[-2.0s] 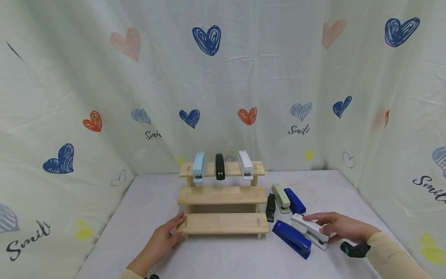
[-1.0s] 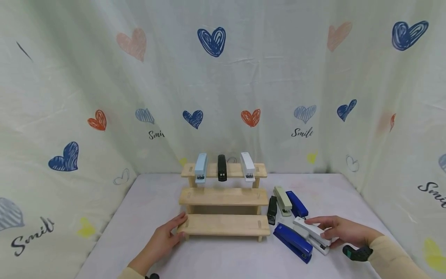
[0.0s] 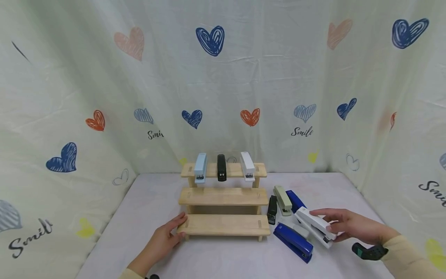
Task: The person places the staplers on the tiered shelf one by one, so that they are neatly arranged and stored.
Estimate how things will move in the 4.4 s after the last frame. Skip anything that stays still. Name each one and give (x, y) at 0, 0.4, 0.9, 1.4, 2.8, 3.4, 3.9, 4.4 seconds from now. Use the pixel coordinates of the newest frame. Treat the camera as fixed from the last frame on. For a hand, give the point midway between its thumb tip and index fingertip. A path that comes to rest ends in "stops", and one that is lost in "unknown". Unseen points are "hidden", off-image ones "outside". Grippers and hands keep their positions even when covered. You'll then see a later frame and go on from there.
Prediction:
white stapler: (314, 226) (295, 211) (256, 207) (220, 204) (202, 201) stops
right hand: (318, 223) (300, 206) (257, 203) (219, 200) (199, 195) (196, 195) stops

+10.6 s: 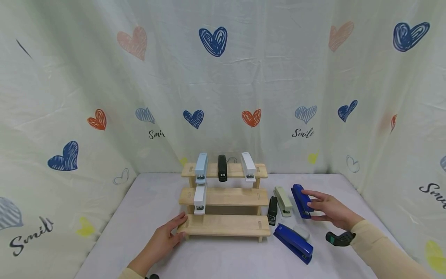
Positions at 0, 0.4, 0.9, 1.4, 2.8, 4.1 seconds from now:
dark blue stapler: (302, 201) (300, 199) (296, 201) (284, 204) (227, 198) (223, 198)
right hand: (306, 200) (303, 198) (299, 199) (288, 201) (222, 196) (222, 195)

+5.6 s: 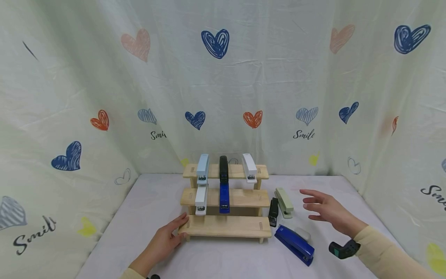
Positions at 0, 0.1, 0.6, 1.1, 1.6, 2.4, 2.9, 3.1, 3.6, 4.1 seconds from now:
right hand: (302, 200) (302, 200) (301, 198) (290, 195) (284, 199) stops

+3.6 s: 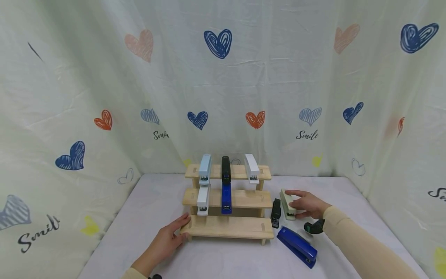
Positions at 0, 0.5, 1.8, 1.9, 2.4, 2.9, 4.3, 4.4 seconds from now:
pale green stapler: (288, 204) (289, 204) (291, 200) (289, 200) (276, 204) (266, 205) (254, 200) (254, 200)
right hand: (287, 200) (289, 200) (293, 194) (291, 195) (277, 200) (264, 200) (251, 197) (251, 197)

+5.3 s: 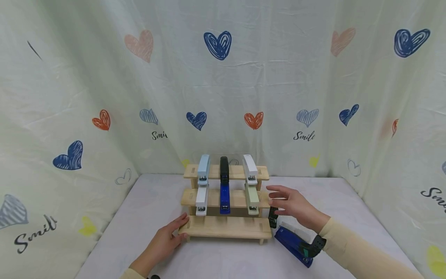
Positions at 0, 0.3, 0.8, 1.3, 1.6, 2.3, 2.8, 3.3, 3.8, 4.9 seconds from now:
right hand: (267, 197) (287, 211) (295, 232) stops

